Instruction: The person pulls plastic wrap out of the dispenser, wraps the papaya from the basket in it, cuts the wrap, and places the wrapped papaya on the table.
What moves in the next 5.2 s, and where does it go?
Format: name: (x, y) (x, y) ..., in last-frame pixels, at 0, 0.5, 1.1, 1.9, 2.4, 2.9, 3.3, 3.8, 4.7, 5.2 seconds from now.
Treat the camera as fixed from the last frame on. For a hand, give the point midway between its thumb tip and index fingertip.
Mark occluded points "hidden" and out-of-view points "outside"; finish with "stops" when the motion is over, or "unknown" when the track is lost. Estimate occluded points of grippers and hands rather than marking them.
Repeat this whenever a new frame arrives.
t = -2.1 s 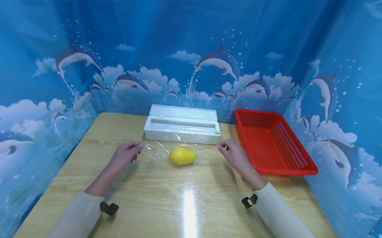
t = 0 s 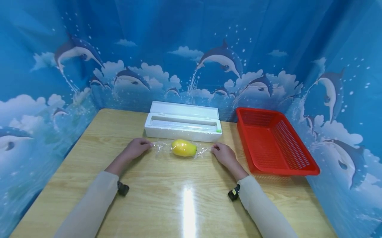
yellow papaya: (184, 148) (184, 147) (184, 146) (184, 143) (185, 142) (186, 142) (186, 143) (187, 140) stops
clear plastic wrap sheet: (183, 147) (184, 147) (184, 146) (184, 142) (185, 141) (186, 142) (186, 142) (188, 139) stops
left hand: (151, 144) (164, 140) (181, 143) (180, 141) (180, 139) (180, 140) (181, 138) (196, 131) (217, 129) (220, 129)
right hand: (212, 149) (207, 143) (189, 149) (190, 144) (190, 143) (190, 142) (197, 138) (215, 131) stops

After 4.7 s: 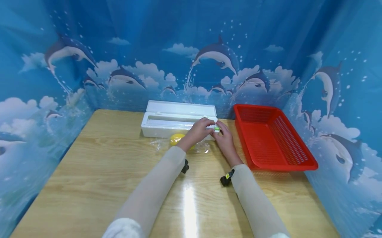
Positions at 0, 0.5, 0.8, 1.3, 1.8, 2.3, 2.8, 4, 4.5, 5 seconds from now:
left hand: (215, 127) (218, 127) (218, 128) (216, 127) (215, 128) (199, 127) (169, 125) (145, 124) (147, 122) (153, 124)

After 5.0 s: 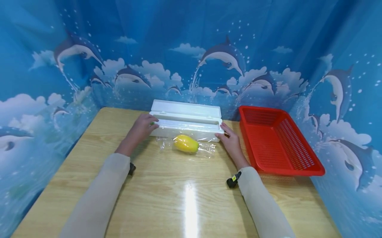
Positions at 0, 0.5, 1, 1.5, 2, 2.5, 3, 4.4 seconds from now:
yellow papaya: (186, 144) (186, 144) (186, 144) (186, 144) (184, 148) (185, 150) stops
clear plastic wrap sheet: (187, 143) (187, 143) (182, 144) (181, 147) (182, 151) (184, 153) (181, 154) (180, 155)
left hand: (158, 124) (158, 125) (157, 127) (156, 129) (154, 134) (153, 138) (156, 143) (161, 150)
right hand: (219, 128) (217, 129) (215, 133) (215, 138) (215, 145) (213, 153) (209, 150) (202, 154)

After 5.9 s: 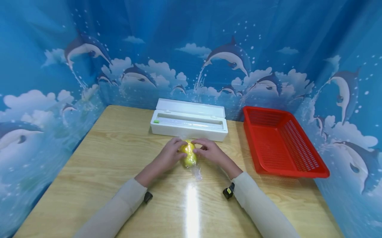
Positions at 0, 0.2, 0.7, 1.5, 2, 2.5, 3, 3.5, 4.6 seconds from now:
left hand: (186, 150) (187, 149) (190, 151) (192, 151) (191, 151) (190, 151) (190, 150) (192, 155) (192, 154)
right hand: (191, 146) (192, 148) (194, 152) (194, 178) (190, 180) (191, 172) (193, 161) (192, 153) (193, 152)

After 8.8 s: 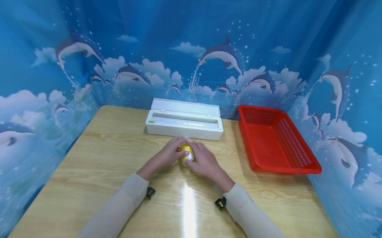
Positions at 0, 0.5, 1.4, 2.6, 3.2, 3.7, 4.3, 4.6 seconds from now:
right hand: (185, 151) (186, 150) (187, 151) (195, 150) (196, 156) (194, 162) (191, 179) (188, 181)

